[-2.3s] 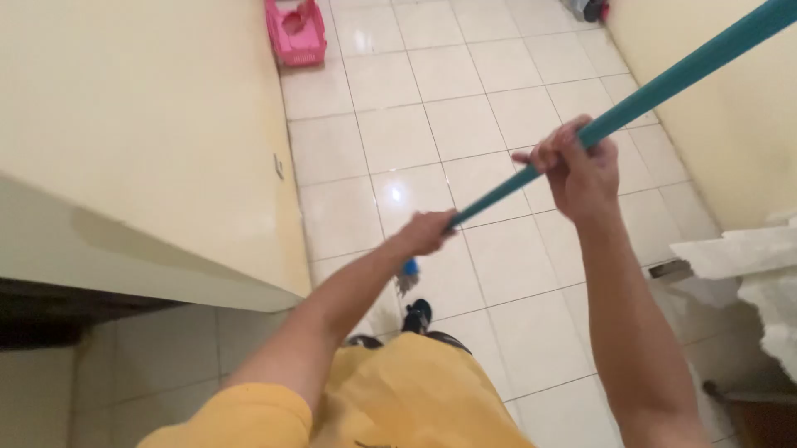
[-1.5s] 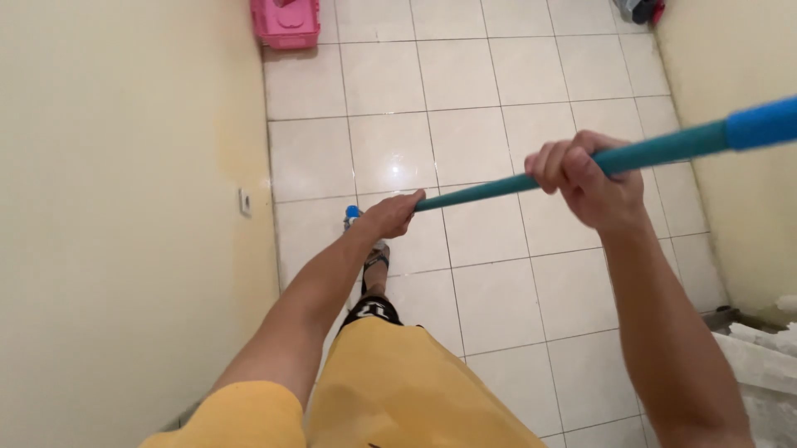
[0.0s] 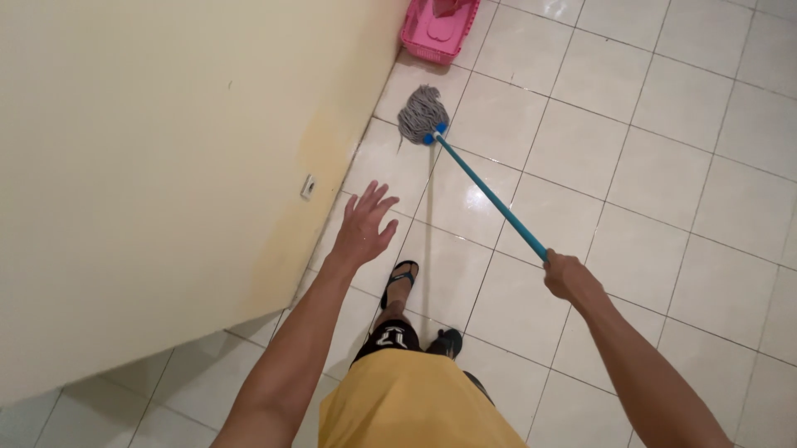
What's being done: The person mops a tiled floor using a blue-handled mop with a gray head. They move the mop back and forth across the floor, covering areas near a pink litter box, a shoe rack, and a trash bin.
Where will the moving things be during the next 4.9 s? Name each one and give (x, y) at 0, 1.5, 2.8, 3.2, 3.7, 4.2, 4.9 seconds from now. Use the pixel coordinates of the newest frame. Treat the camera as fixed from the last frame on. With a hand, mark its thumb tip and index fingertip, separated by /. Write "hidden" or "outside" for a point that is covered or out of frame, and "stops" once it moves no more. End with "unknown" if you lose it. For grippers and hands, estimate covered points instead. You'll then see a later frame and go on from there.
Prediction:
blue-handled mop with gray head: (481, 185) (538, 235) (511, 38) (516, 98) (529, 200) (515, 162) (511, 93)
left hand: (395, 223)/(399, 202) (458, 217)/(465, 191) (428, 66)/(433, 51) (450, 107)/(459, 91) (469, 156)/(475, 119) (456, 128)/(465, 98) (439, 87)/(446, 57)
right hand: (545, 269)/(547, 256) (608, 319)/(610, 315) (533, 109)/(538, 118) (552, 175)/(559, 179) (587, 287)/(593, 289) (556, 238)/(560, 242) (539, 166)/(544, 163)

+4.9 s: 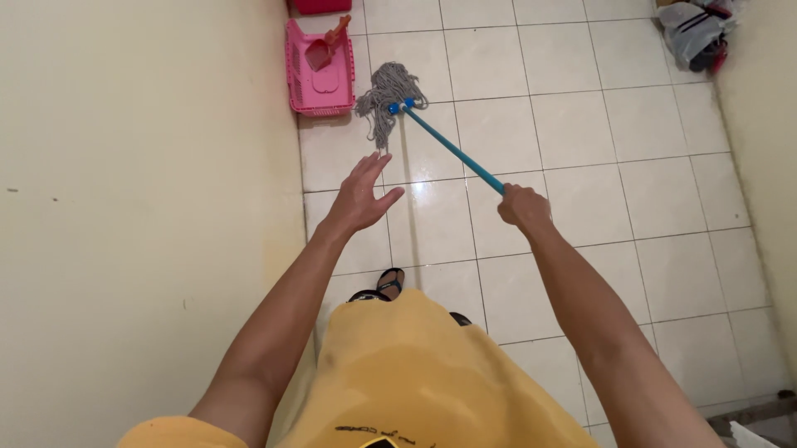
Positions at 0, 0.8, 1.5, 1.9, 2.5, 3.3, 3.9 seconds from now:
blue-handled mop with gray head: (451, 147) (571, 267) (519, 147) (490, 100) (576, 199) (604, 196) (546, 94)
left hand: (401, 191)/(390, 157) (496, 250)/(487, 214) (476, 168)/(467, 135) (443, 155)/(432, 125) (516, 201)/(512, 168) (534, 194)/(529, 162) (517, 143)/(510, 115)
right hand: (511, 204)/(510, 195) (674, 333)/(666, 326) (590, 207)/(582, 201) (545, 161)/(540, 155) (665, 274)/(653, 267) (689, 263)/(677, 258) (591, 158)/(589, 154)

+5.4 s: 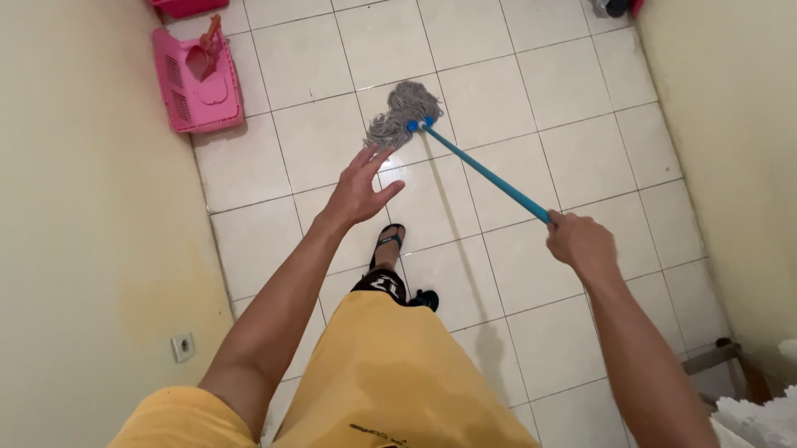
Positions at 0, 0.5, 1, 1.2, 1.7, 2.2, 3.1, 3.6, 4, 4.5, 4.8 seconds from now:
blue-handled mop with gray head: (478, 168) (429, 71) (482, 103) (529, 143) (594, 193) (551, 86) (577, 57) (681, 153) (685, 137) (623, 46) (606, 30)
left hand: (401, 186)/(392, 149) (377, 128)/(368, 96) (421, 143)/(414, 114) (470, 165)/(466, 132) (534, 189)/(532, 155) (494, 114)/(487, 82) (534, 87)/(529, 58) (616, 150)/(612, 118) (602, 141)/(594, 111) (584, 89)/(578, 60) (581, 71)/(570, 45)
right hand: (552, 230)/(549, 220) (483, 129)/(485, 125) (553, 160)/(555, 158) (617, 207)/(611, 199) (694, 257)/(682, 246) (618, 146)/(615, 144) (651, 110)/(646, 111) (784, 218)/(767, 212) (785, 187)/(770, 183) (681, 103)/(675, 101) (662, 89)/(657, 87)

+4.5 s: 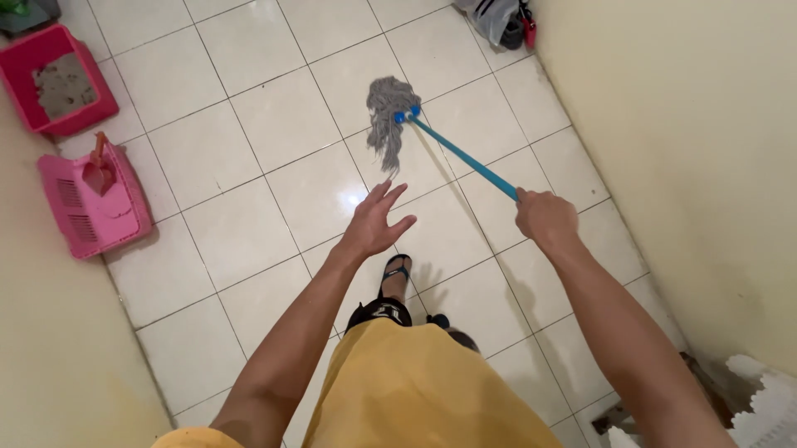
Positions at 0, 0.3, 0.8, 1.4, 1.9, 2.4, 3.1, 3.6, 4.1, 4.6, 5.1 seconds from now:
blue-handled mop with gray head: (458, 153) (446, 130) (507, 190) (583, 268) (544, 183) (523, 149) (610, 268) (602, 222) (546, 101) (550, 92) (619, 174)
left hand: (413, 220)/(405, 185) (404, 203)/(394, 171) (446, 225)/(438, 190) (500, 272)/(494, 234) (485, 213)/(472, 176) (467, 204)/(453, 171) (548, 261)/(540, 225) (526, 230)/(517, 197) (501, 144)/(491, 116) (488, 132)/(477, 104) (552, 149)/(550, 117)
right hand: (522, 209)/(522, 199) (509, 186)/(510, 178) (594, 255)/(588, 243) (667, 353)/(663, 338) (602, 251)/(595, 241) (579, 220)/(574, 209) (700, 353)/(688, 333) (686, 299)/(673, 284) (597, 162)/(592, 155) (625, 157)/(618, 153) (713, 244)/(707, 241)

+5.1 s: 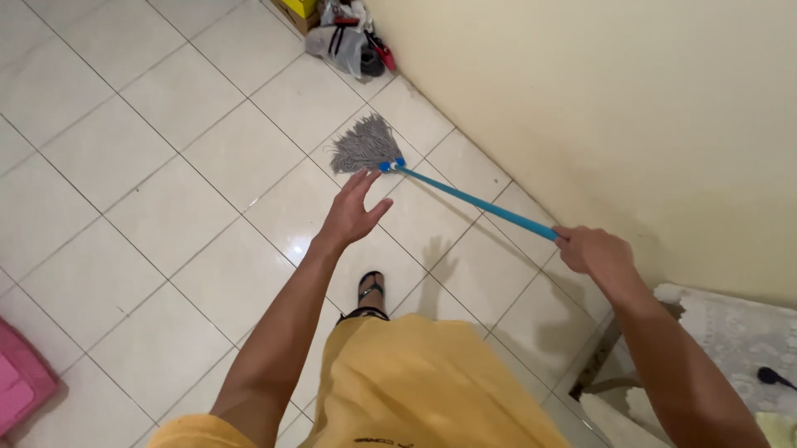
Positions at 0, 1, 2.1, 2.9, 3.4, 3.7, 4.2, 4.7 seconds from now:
blue-handled mop with gray head: (466, 198) (408, 131) (570, 219) (481, 103) (534, 116) (568, 134) (526, 87) (575, 109)
left hand: (390, 203)/(379, 172) (346, 205)/(332, 180) (503, 223)/(487, 193) (463, 138)/(441, 111) (471, 124)/(457, 97) (501, 124)/(490, 100) (497, 139)/(474, 119) (559, 151)/(538, 130)
right hand: (557, 241)/(558, 234) (465, 181)/(465, 176) (670, 256)/(658, 245) (554, 128)/(548, 123) (633, 141)/(623, 139) (683, 148)/(672, 147) (604, 115)/(595, 116) (662, 133)/(647, 130)

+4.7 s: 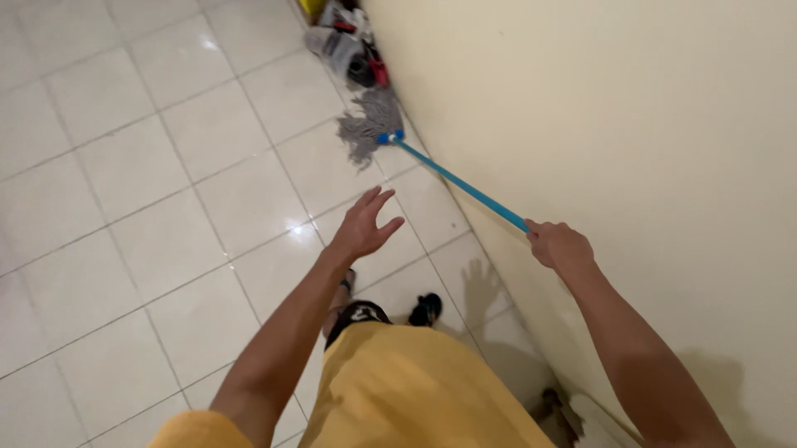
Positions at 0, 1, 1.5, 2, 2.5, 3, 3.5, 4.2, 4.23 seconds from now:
blue-handled mop with gray head: (453, 179) (380, 146) (282, 67) (289, 85) (365, 131) (306, 93) (234, 48) (271, 116) (277, 122)
left hand: (401, 221)/(392, 191) (315, 201)/(299, 176) (202, 163)/(187, 147) (213, 156)/(200, 138) (268, 175)/(256, 155) (219, 164)/(204, 143) (145, 134)/(134, 117) (205, 165)/(196, 140) (207, 168)/(198, 143)
right hand: (532, 234)/(528, 225) (464, 182)/(479, 181) (346, 100)/(361, 103) (362, 123)/(378, 123) (457, 147)/(477, 157) (380, 121)/(394, 120) (303, 91)/(312, 87) (345, 149)/(363, 151) (350, 153)/(367, 154)

